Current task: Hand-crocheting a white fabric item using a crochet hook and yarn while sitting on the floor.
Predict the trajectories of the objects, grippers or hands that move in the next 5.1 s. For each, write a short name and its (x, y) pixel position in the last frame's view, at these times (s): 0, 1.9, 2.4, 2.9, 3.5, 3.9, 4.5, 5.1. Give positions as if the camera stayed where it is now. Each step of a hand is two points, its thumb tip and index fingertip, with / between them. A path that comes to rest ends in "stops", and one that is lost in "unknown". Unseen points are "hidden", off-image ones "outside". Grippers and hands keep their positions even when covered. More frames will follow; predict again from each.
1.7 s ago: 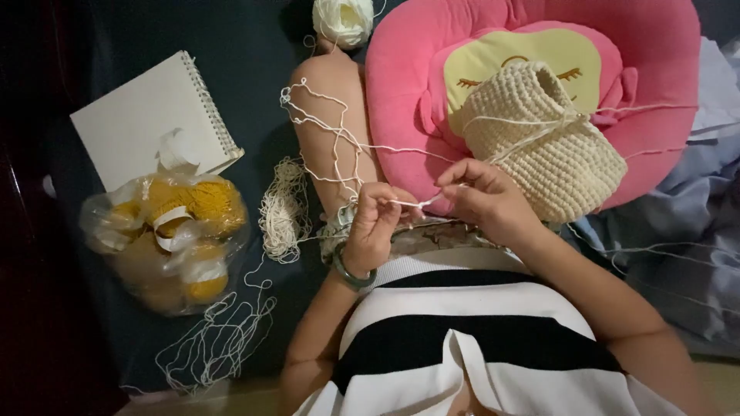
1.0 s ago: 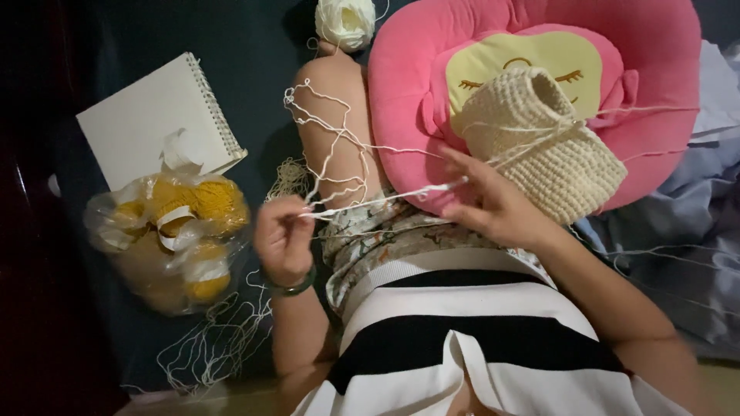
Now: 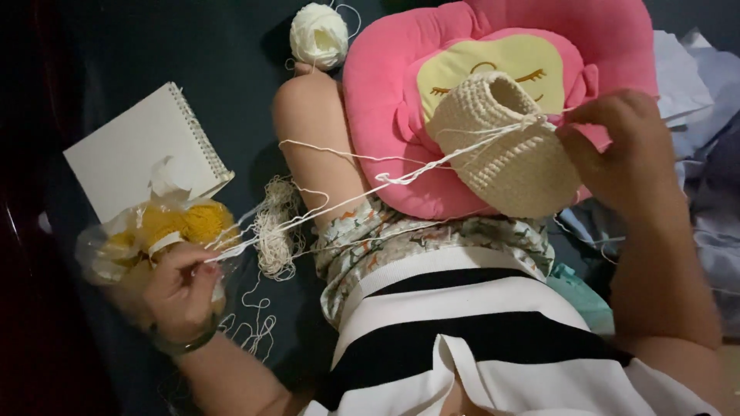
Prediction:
cream crocheted pouch: (504, 146) hidden hidden (622, 57) (491, 104) (486, 113) (506, 98) (515, 100)
pink-handled crochet hook: (555, 113) hidden hidden hidden (516, 76) (503, 85) (539, 68) (561, 62)
white yarn strands: (347, 202) (335, 142) (351, 144) (388, 169) (423, 191) (442, 117) (381, 115) (367, 138)
left hand: (215, 267)/(212, 256) (128, 213)/(125, 201) (108, 226)/(106, 223) (194, 169)/(190, 161) (466, 116)/(460, 91) (430, 110)/(433, 88) (284, 116)/(280, 95) (215, 176)/(203, 163)

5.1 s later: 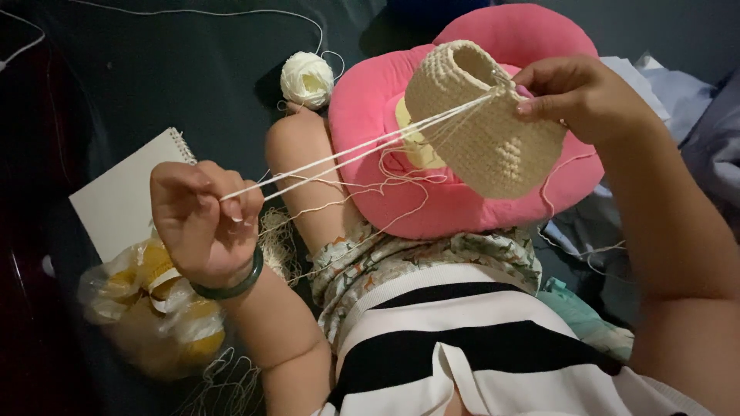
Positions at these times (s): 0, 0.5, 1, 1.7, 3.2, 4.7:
cream crocheted pouch: (486, 121) (489, 121) (509, 119) (529, 124) (530, 153) (522, 147)
pink-handled crochet hook: (519, 87) (530, 91) (559, 92) (568, 99) (547, 151) (551, 140)
white yarn strands: (347, 158) (362, 174) (386, 181) (405, 157) (435, 187) (396, 107)
left hand: (213, 197)/(202, 186) (219, 237)/(211, 210) (249, 254)/(246, 226) (287, 204)/(286, 183) (494, 152)/(544, 132) (249, 105)/(242, 58)
right hand: (524, 113)/(513, 100) (535, 113)/(524, 102) (563, 119)/(553, 103) (565, 122)/(559, 107) (556, 171)/(580, 106) (538, 149)/(561, 108)

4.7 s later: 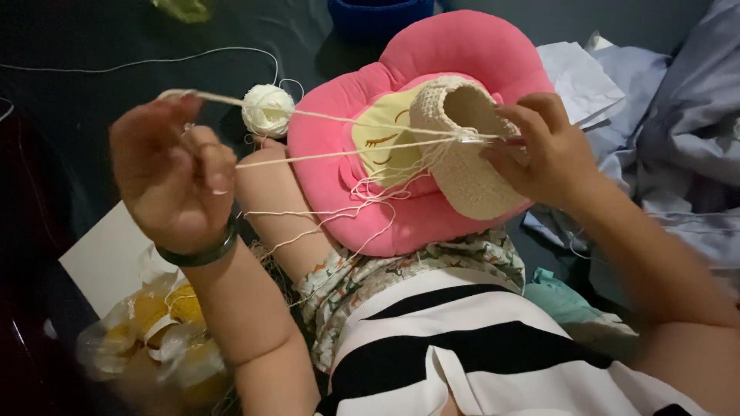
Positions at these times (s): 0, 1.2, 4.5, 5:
cream crocheted pouch: (474, 150) (486, 157) hidden (403, 121)
white yarn strands: (330, 136) (363, 192) hidden (345, 204)
left hand: (184, 156)/(163, 117) (488, 138)/(486, 132) unknown
right hand: (490, 149)/(502, 110) (535, 152)/(540, 148) unknown

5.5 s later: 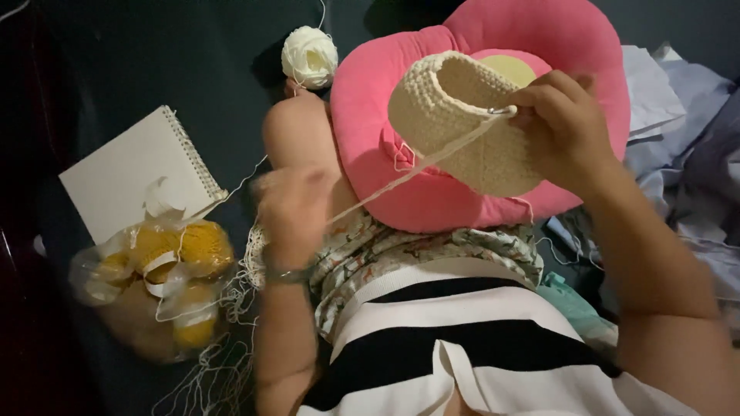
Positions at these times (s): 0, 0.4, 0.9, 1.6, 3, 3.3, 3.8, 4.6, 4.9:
cream crocheted pouch: (465, 124) (462, 121) (467, 124) (463, 144) (459, 153) (458, 154) (459, 154) (443, 160) (451, 165)
pink-handled crochet hook: (506, 110) (511, 112) (507, 108) (480, 130) (478, 143) (483, 141) (494, 152) (471, 147) (474, 149)
white yarn strands: (393, 185) (449, 160) (444, 160) (421, 148) (409, 156) (400, 145) (341, 165) (397, 171) (436, 152)
left hand: (276, 212)/(254, 198) (435, 176)/(403, 151) (438, 179)/(436, 165) (391, 146)/(403, 170) (409, 180)/(397, 149) (390, 166)/(371, 141) (300, 162)/(253, 136) (374, 168)/(372, 153) (446, 155)/(450, 144)
right hand: (510, 115)/(504, 103) (514, 113)/(507, 106) (509, 109)/(509, 102) (482, 135)/(481, 126) (481, 154)/(477, 144) (483, 152)/(478, 145) (475, 170)/(480, 151) (465, 158)/(472, 138) (464, 159)/(472, 141)

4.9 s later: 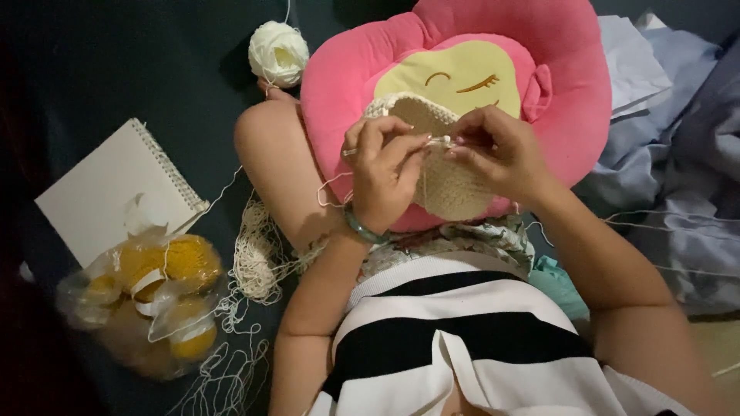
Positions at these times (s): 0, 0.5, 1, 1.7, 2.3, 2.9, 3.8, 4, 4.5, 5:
cream crocheted pouch: (434, 159) (427, 160) (451, 143) (460, 159) (529, 74) (526, 80) (518, 89) (519, 89) (493, 106) (451, 134)
pink-handled crochet hook: (457, 141) (452, 147) (476, 110) (473, 104) (514, 58) (557, 9) (541, 24) (543, 23) (523, 54) (472, 121)
white yarn strands: (416, 148) (418, 176) (390, 152) (347, 158) (401, 128) (399, 132) (388, 139) (390, 138) (371, 159) (343, 180)
left hand: (427, 150)/(430, 139) (410, 174)/(411, 178) (339, 164)/(341, 170) (234, 181)/(249, 184) (286, 184)/(308, 180) (289, 226)/(294, 191) (295, 248)/(272, 153) (288, 264)/(351, 160) (260, 271)/(277, 185) (219, 282)/(198, 219)
right hand: (447, 151)/(455, 132) (443, 160)/(445, 144) (471, 128)/(475, 111) (479, 116)/(476, 113) (577, 16)/(584, 8) (565, 20)/(562, 10) (551, 37)/(546, 31) (551, 38)/(547, 28) (529, 73)/(521, 61) (487, 129)/(466, 122)

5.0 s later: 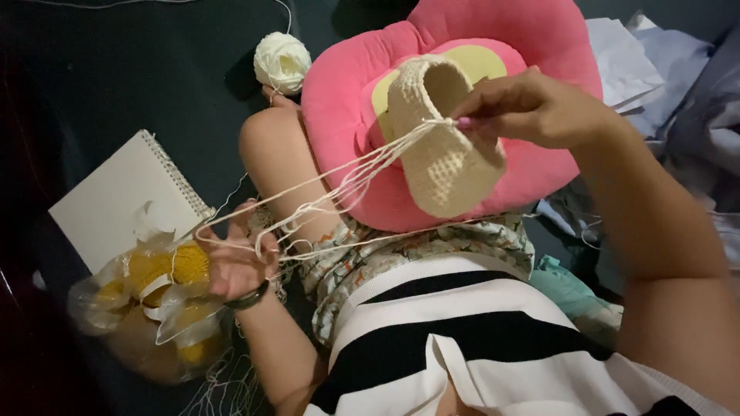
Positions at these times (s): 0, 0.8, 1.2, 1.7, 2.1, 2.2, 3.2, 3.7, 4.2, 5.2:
cream crocheted pouch: (445, 136) (442, 147) (455, 166) (467, 195) (468, 198) (469, 194) (427, 150) (427, 155) (422, 154) (428, 128)
pink-handled crochet hook: (465, 122) (454, 142) (463, 142) (448, 145) (456, 133) (460, 132) (463, 201) (462, 211) (450, 179) (466, 130)
white yarn strands: (341, 185) (318, 199) (325, 203) (315, 212) (319, 217) (320, 216) (324, 219) (322, 220) (385, 201) (349, 193)
left hand: (223, 288)/(201, 227) (438, 168)/(415, 136) (455, 166)/(448, 146) (438, 174)/(435, 165) (443, 181)/(438, 176) (437, 176)/(435, 175) (426, 187)/(434, 182) (418, 192)/(425, 188) (375, 200)/(375, 210) (249, 245)/(260, 256)
right hand: (480, 130)/(459, 124) (470, 166)/(452, 145) (476, 148)/(460, 138) (464, 151)/(445, 140) (470, 144)/(452, 128) (474, 141)/(457, 125) (461, 180)/(470, 168) (453, 186)/(475, 181) (459, 179)/(460, 172) (456, 148)/(483, 156)

